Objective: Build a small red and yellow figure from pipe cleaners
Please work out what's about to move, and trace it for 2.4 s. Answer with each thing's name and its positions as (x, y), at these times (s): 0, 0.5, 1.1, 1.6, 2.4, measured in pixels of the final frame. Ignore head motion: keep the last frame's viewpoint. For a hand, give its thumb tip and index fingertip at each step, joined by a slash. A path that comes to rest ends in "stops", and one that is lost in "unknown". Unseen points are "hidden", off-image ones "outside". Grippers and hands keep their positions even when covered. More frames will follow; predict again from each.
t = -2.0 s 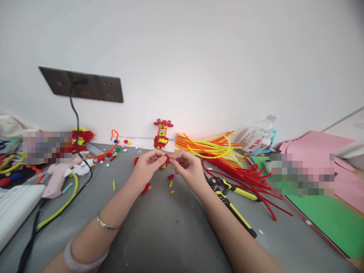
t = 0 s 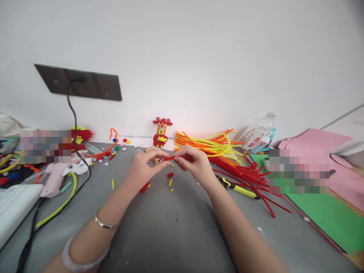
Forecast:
red pipe cleaner: (172, 159) (171, 162) (169, 159) (171, 160) (169, 166)
left hand: (169, 159)/(169, 157) (171, 165)/(170, 167) (169, 159)/(167, 162) (169, 158)/(167, 157) (169, 164)/(170, 173)
right hand: (174, 157)/(174, 158) (174, 161)/(170, 162) (172, 159)/(167, 161) (169, 160)/(165, 159) (170, 166)/(168, 168)

